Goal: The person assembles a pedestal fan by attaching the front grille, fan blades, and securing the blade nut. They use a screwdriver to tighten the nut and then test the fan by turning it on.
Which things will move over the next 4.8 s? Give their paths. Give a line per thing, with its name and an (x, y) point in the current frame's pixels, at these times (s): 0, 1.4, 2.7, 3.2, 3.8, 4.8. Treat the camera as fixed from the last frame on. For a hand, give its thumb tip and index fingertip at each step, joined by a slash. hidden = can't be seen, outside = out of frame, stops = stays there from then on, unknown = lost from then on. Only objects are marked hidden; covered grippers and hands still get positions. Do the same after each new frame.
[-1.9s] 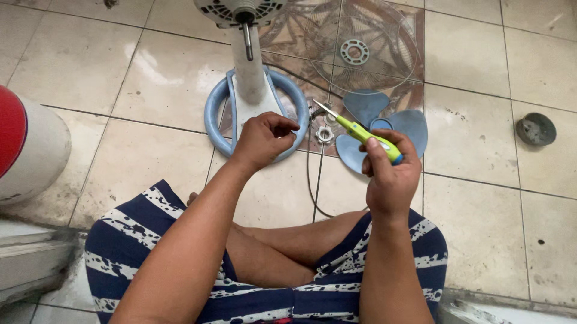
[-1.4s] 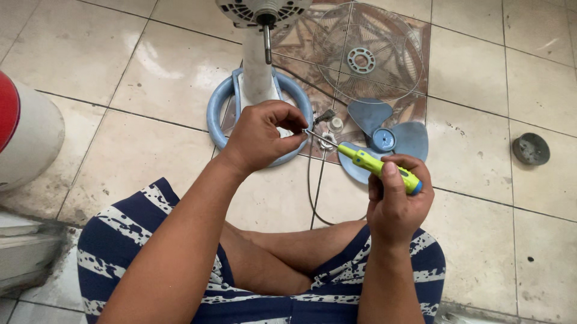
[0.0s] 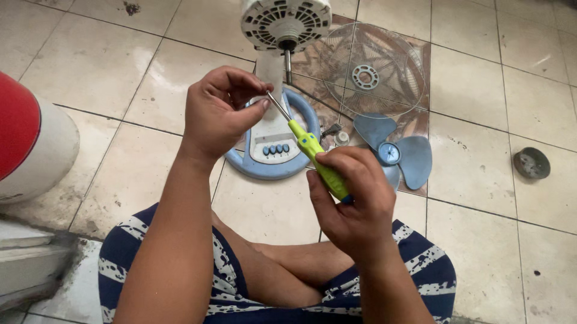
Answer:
lime green screwdriver: (309, 147) (258, 110) (259, 103) (258, 103) (258, 100) (253, 100)
small metal screw: (268, 92) (260, 40) hidden hidden hidden hidden
left hand: (265, 101)/(259, 88) (248, 44)/(249, 37) (250, 57)/(257, 56) (253, 84)/(264, 98) (261, 84)/(261, 95) (261, 97)/(253, 86)
right hand: (311, 174)/(325, 157) (253, 150)/(243, 130) (251, 136)/(243, 115) (242, 131)/(249, 114) (244, 135)/(264, 109) (260, 138)/(269, 122)

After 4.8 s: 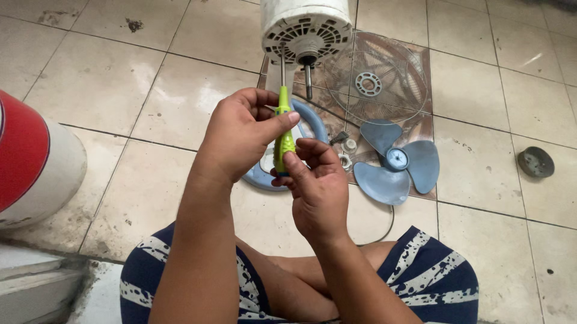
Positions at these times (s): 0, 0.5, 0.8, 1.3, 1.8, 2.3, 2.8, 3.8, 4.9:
left hand: (293, 116)/(281, 104) (299, 121)/(287, 110) (290, 124)/(295, 109) (296, 124)/(289, 114) (297, 120)/(290, 107) (294, 109)/(305, 104) (297, 116)/(294, 111) (298, 115)/(295, 110) (294, 110)/(295, 106)
right hand: (294, 156)/(299, 140) (284, 163)/(291, 139) (311, 155)/(294, 141) (296, 156)/(294, 140) (294, 153)/(297, 136) (308, 145)/(277, 141) (300, 146)/(290, 137) (298, 138)/(284, 137) (296, 139)/(283, 144)

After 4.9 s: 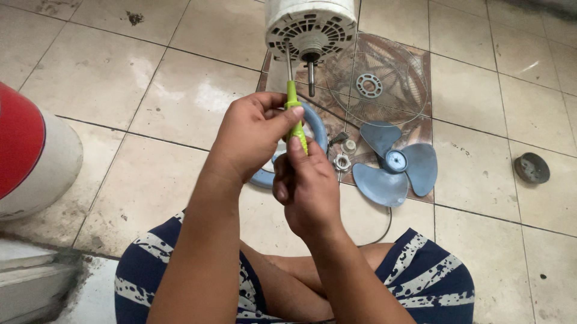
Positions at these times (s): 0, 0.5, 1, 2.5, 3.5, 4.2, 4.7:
lime green screwdriver: (294, 108) (292, 109) (292, 106) (306, 93) (293, 95) (300, 94) (306, 96)
left hand: (299, 107)/(300, 103) (298, 105)/(309, 112) (295, 106)/(292, 106) outside/(336, 0) outside outside outside
right hand: (300, 136)/(287, 141) (309, 141)/(276, 139) (300, 135)/(291, 131) (302, 111)/(303, 107) (307, 107)/(289, 113) (306, 97)/(294, 108) (312, 91)/(292, 100)

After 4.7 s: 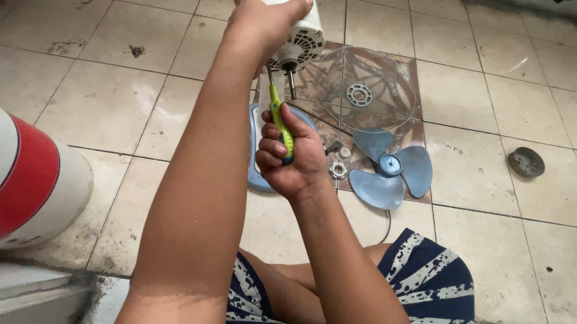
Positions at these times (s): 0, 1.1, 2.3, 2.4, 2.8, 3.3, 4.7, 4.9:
lime green screwdriver: (277, 109) (265, 103) (310, 129) (314, 119) (307, 106) (303, 110) (307, 105) (306, 103)
left hand: (304, 6)/(276, 8) (302, 11)/outside (300, 8)/outside (300, 6)/outside (302, 5)/(282, 12) (302, 9)/(284, 15) (304, 11)/(283, 22) (300, 10)/(282, 26)
right hand: (282, 104)/(263, 114) (268, 104)/(256, 119) (304, 134)/(304, 128) (307, 127)/(310, 120) (304, 115)/(306, 110) (298, 117)/(303, 111) (303, 107)/(305, 101) (302, 108)/(300, 103)

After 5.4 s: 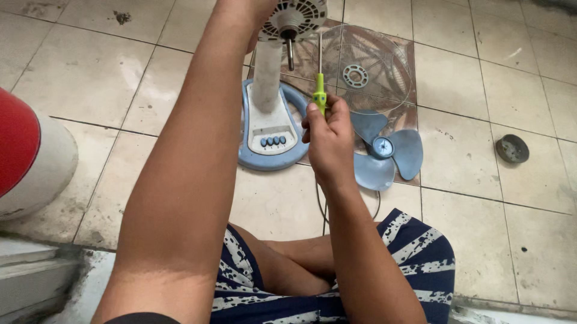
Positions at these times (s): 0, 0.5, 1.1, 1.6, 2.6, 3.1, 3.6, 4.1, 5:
lime green screwdriver: (320, 95) (328, 144) (306, 184) (297, 190) stops
round wire fan grille: (354, 76) (354, 76) (354, 76) (352, 72) (432, 80) (373, 74) (375, 94) (208, 202) (128, 294)
left hand: outside (259, 104)/(262, 105) (299, 136)/(276, 123) (305, 130)/(292, 127) (324, 139)/(295, 112) (236, 110)/(254, 104) (247, 118)/(263, 114) (126, 254)/(129, 213) outside
right hand: (310, 103)/(314, 94) (323, 147)/(325, 141) (308, 197)/(312, 190) (351, 104)/(336, 114) (365, 149)/(358, 145) (350, 154)/(339, 142) (433, 152)/(417, 128) (366, 153)/(332, 141) (309, 163)/(291, 157)

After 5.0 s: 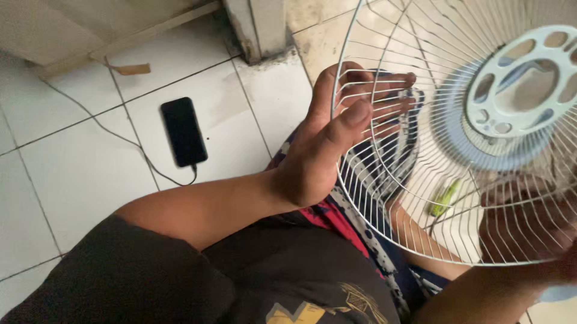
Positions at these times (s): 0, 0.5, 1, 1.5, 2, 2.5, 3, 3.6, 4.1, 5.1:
round wire fan grille: (526, 84) outside outside outside outside outside outside outside outside outside
left hand: (363, 111)/(373, 78) (567, 45)/outside outside outside outside outside outside outside outside outside
right hand: (562, 203)/(539, 180) outside outside outside outside outside outside outside outside outside

